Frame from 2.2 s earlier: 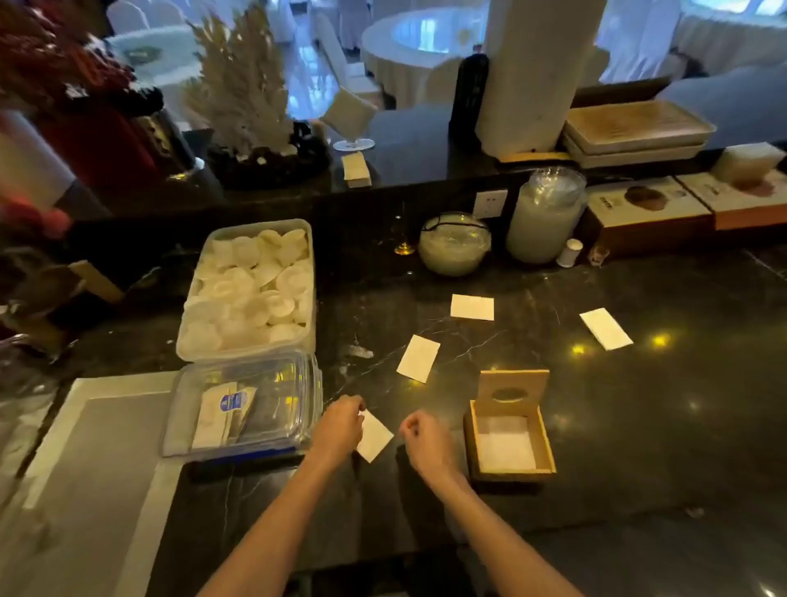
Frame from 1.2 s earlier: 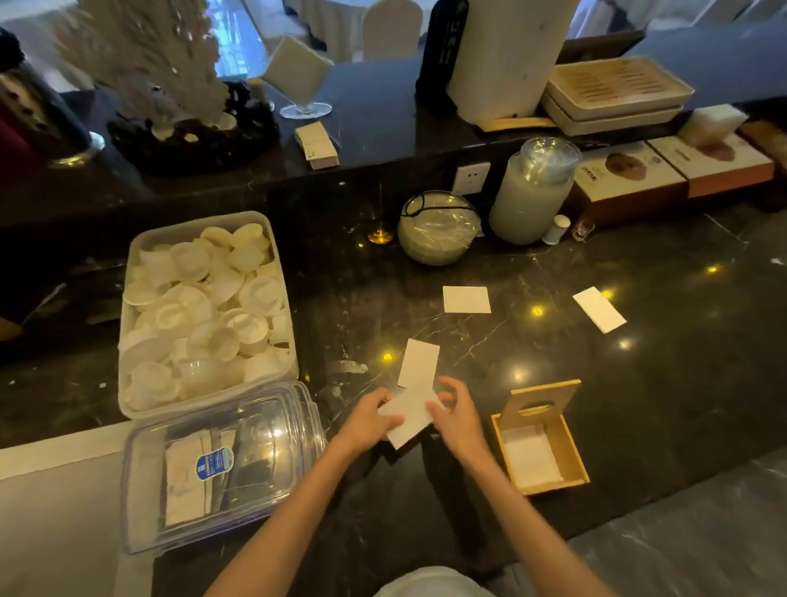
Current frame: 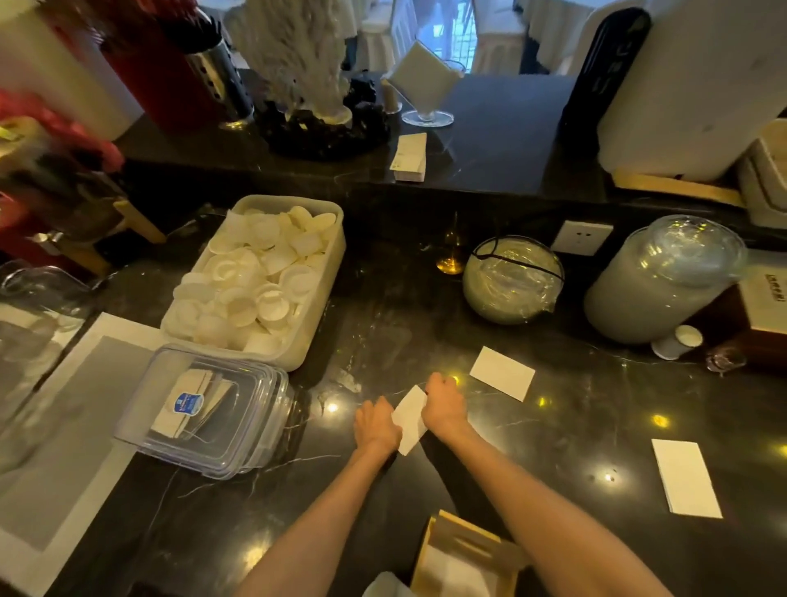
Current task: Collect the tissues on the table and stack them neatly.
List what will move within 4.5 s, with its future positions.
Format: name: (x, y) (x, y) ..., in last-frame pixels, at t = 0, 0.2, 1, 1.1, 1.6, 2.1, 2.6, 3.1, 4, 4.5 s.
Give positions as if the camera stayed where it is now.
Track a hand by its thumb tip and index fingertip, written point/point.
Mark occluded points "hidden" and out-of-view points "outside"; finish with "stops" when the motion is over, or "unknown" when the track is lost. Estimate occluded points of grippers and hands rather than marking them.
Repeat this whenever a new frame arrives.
white folded tissue: (411, 418) (429, 395) (511, 374) (509, 374) (503, 375) (557, 411) (692, 480) (676, 482) outside outside
white folded tissue: (411, 423) (431, 404) hidden hidden hidden hidden hidden hidden hidden hidden
white folded tissue: (686, 478) (686, 478) (686, 478) (686, 478) (686, 478) (686, 478) (673, 445) hidden hidden hidden
left hand: (395, 426)/(389, 412) (411, 409)/(415, 403) (491, 362)/(491, 349) (488, 361)/(490, 348) (482, 369)/(480, 351) (534, 401)/(546, 393) (678, 446)/(679, 431) (661, 478)/(648, 441) outside/(637, 594) outside
right hand: (428, 403)/(432, 386) (453, 392)/(446, 380) (526, 387)/(533, 381) (526, 388)/(534, 381) (526, 387)/(537, 378) (573, 431)/(575, 424) (686, 492)/(695, 491) (684, 505)/(695, 499) outside outside/(686, 594)

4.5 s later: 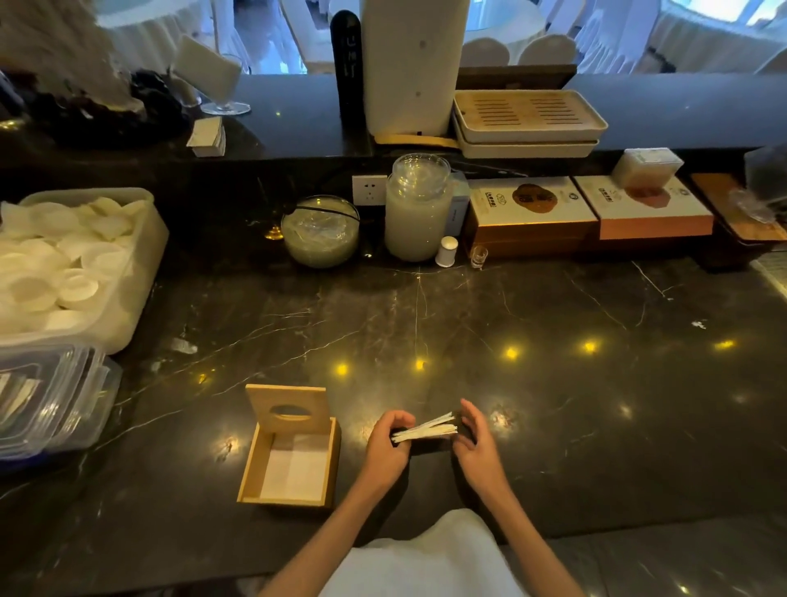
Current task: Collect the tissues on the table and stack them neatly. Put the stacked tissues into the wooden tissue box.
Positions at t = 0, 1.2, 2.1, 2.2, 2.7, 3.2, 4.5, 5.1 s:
white folded tissue: (424, 431) (422, 427) (354, 451) (335, 450) (261, 443) (279, 479) (272, 475) (277, 471)
wooden tissue box with hinged lid: (290, 453) (290, 453) (306, 457) (311, 457) (316, 450) (313, 449) (300, 448) (293, 450)
left hand: (408, 442)/(415, 423) (410, 437)/(422, 420) (261, 444)/(273, 423) (262, 451)/(266, 417) (255, 458)/(262, 422) (251, 460)/(257, 424) (255, 460)/(260, 422) (257, 459)/(267, 422)
right hand: (455, 445)/(459, 404) (421, 439)/(428, 372) (359, 458)/(367, 438) (330, 454)/(330, 443) (293, 443)/(274, 434) (293, 466)/(291, 463) (282, 470)/(296, 439) (255, 523)/(269, 474)

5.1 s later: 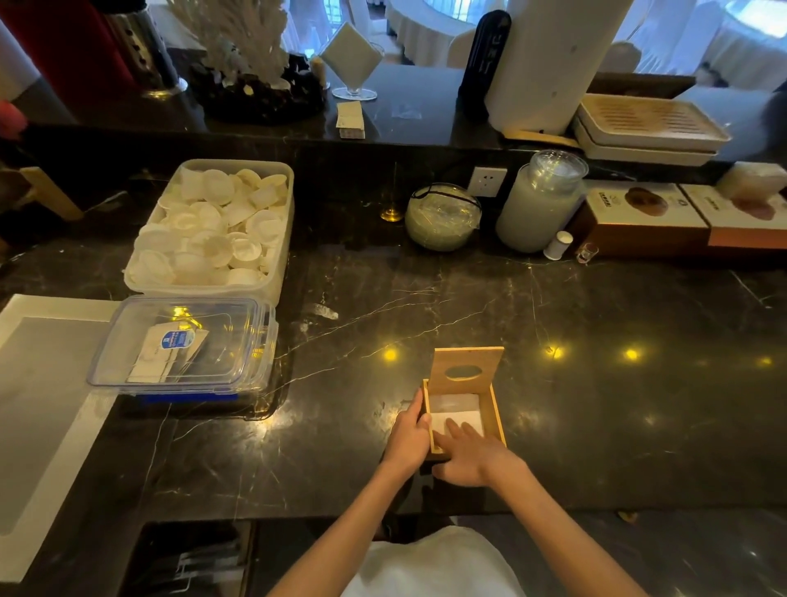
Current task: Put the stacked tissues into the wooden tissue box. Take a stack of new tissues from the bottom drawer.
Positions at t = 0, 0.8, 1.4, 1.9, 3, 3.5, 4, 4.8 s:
white folded tissue: (456, 425) (449, 397) stops
wooden tissue box with hinged lid: (462, 409) (465, 414) (451, 378) stops
thick stack of white tissues: hidden hidden hidden hidden hidden hidden (245, 541) outside
left hand: (429, 414)/(429, 384) (439, 424)/(427, 397) (435, 393)/(425, 383) (278, 546)/(267, 538) unknown
right hand: (435, 469)/(430, 430) (499, 409)/(482, 405) (496, 372)/(468, 383) (343, 540)/(347, 537) unknown

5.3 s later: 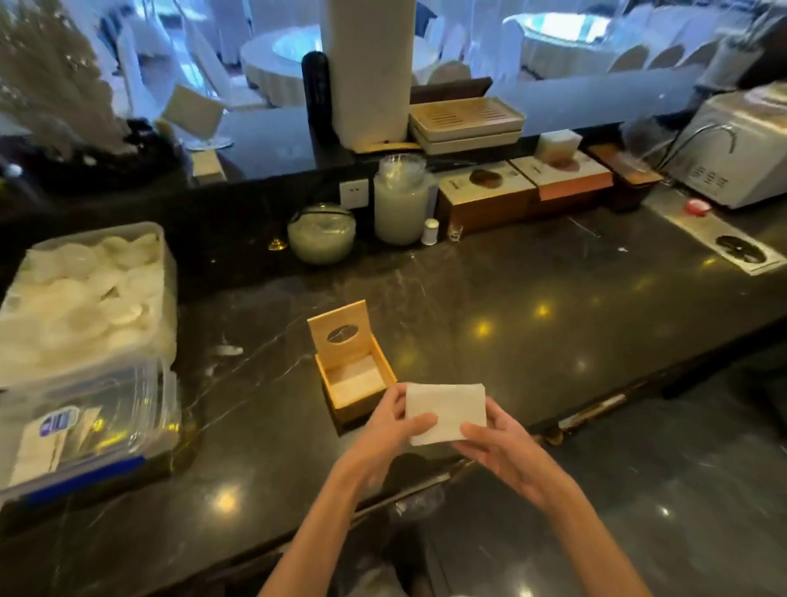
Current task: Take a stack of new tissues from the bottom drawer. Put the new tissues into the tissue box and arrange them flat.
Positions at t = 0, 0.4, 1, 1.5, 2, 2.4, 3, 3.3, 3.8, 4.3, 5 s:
thick stack of white tissues: (445, 412) (456, 383) (454, 395) (455, 397) (454, 399) (440, 397) (369, 358) (353, 364) (358, 380) stops
left hand: (437, 418)/(425, 391) (449, 399)/(443, 374) (449, 404)/(442, 382) (448, 409)/(442, 385) (439, 395)/(438, 395) (429, 390)/(425, 389) (324, 357)/(326, 359) (331, 389)/(318, 366) stops
right hand: (460, 431)/(459, 401) (470, 401)/(470, 369) (469, 419)/(478, 382) (469, 422)/(474, 382) (479, 397)/(469, 395) (460, 384)/(449, 373) (384, 355)/(367, 341) (355, 359)/(336, 349) (354, 370)/(342, 376) (349, 378)/(346, 384) (345, 383)/(344, 382)

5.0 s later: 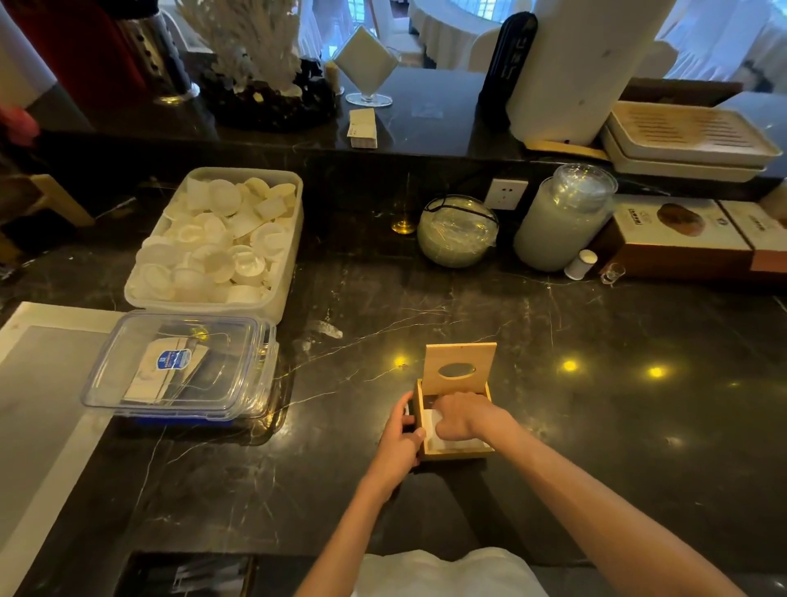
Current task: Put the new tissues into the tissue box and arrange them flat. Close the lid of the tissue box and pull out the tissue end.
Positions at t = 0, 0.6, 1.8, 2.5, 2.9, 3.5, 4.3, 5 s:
wooden tissue box with hinged lid: (456, 412) (457, 411) (456, 424) (456, 423) (458, 424) (460, 426) (452, 431) (450, 431)
left hand: (422, 432)/(413, 392) (428, 415)/(436, 403) (436, 451)/(433, 419) (443, 432)/(432, 419) (429, 417)/(438, 401) (426, 368)/(455, 375) (444, 437)/(441, 405) (444, 436)/(442, 404)
right hand: (442, 426)/(438, 418) (468, 422)/(467, 398) (457, 449)/(465, 418) (458, 444)/(464, 411) (480, 422)/(477, 404) (521, 391)/(493, 376) (452, 424)/(442, 419) (443, 423)/(442, 421)

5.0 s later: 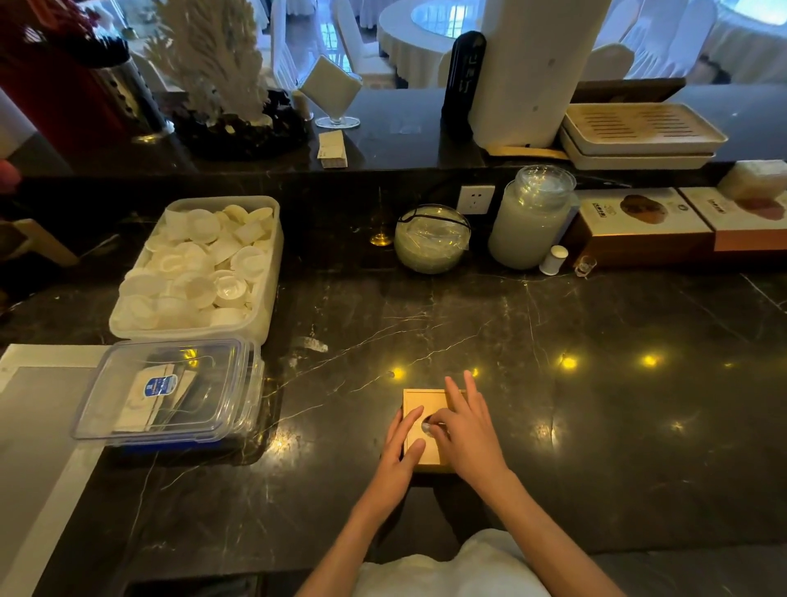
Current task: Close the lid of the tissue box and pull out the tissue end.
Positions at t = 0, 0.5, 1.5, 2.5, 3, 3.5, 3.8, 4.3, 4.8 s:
thick stack of white tissues: (428, 427) (428, 427) (447, 426) (443, 422) (444, 417) stops
left hand: (428, 435)/(424, 405) (428, 436)/(434, 415) (428, 424)/(435, 422) (437, 412)/(439, 412) (438, 412)/(439, 410) (437, 412)/(438, 408) (431, 411)/(433, 409) stops
right hand: (427, 423)/(427, 422) (449, 433)/(447, 431) (449, 429)/(448, 434) (442, 417)/(437, 401) (448, 418)/(448, 415) (450, 422)/(448, 416) (445, 419)/(445, 412) (441, 414)/(443, 413) (444, 413)/(446, 421)

